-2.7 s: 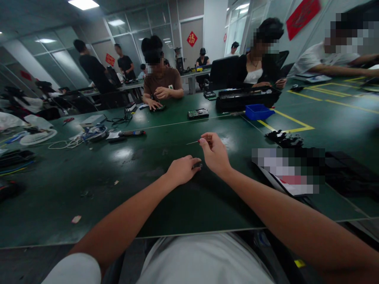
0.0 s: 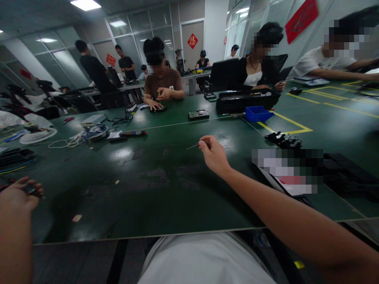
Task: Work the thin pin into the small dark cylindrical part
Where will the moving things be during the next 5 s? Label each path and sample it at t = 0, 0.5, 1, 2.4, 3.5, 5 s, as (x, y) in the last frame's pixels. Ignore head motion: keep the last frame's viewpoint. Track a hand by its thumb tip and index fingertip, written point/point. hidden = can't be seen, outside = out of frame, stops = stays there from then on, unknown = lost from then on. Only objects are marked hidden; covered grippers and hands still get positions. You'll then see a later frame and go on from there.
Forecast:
small dark cylinder with silver rim: (30, 189) (31, 188) hidden (182, 157) stops
right hand: (200, 141)/(200, 142) (200, 142)/(200, 141) (200, 141)/(200, 141) (200, 142)/(199, 144) (206, 136)/(204, 142) (204, 139)/(203, 142)

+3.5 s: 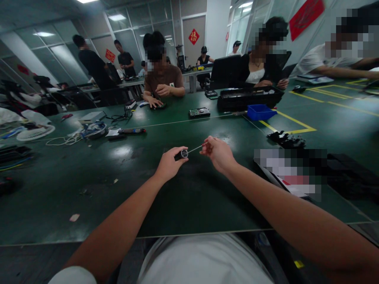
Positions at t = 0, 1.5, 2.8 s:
small dark cylinder with silver rim: (182, 155) (181, 156) (195, 158)
left hand: (186, 160)/(188, 149) (185, 160)/(187, 149) (199, 162)/(198, 158)

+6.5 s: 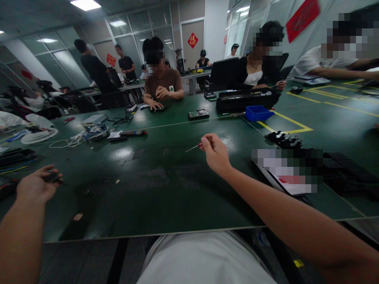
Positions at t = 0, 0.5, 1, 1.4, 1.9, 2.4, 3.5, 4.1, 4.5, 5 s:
small dark cylinder with silver rim: (93, 165) (125, 153) (182, 153) (185, 158) (181, 155) stops

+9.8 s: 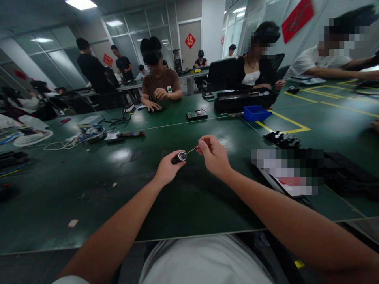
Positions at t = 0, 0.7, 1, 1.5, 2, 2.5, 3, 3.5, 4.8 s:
small dark cylinder with silver rim: (179, 158) (179, 157) (180, 158) (179, 158) (179, 158) (181, 160) (183, 161) (171, 152) (156, 153)
left hand: (185, 163)/(185, 152) (183, 162)/(184, 151) (185, 162)/(186, 151) (184, 162)/(185, 151) (184, 162)/(184, 151) (187, 164)/(187, 153) (188, 166)/(188, 155) (178, 153)/(176, 147) (160, 146)/(161, 148)
right hand: (200, 141)/(198, 143) (200, 142)/(198, 142) (206, 135)/(203, 142) (197, 142)/(197, 145) (199, 141)/(198, 145) (204, 139)/(203, 143) (201, 141)/(201, 144) stops

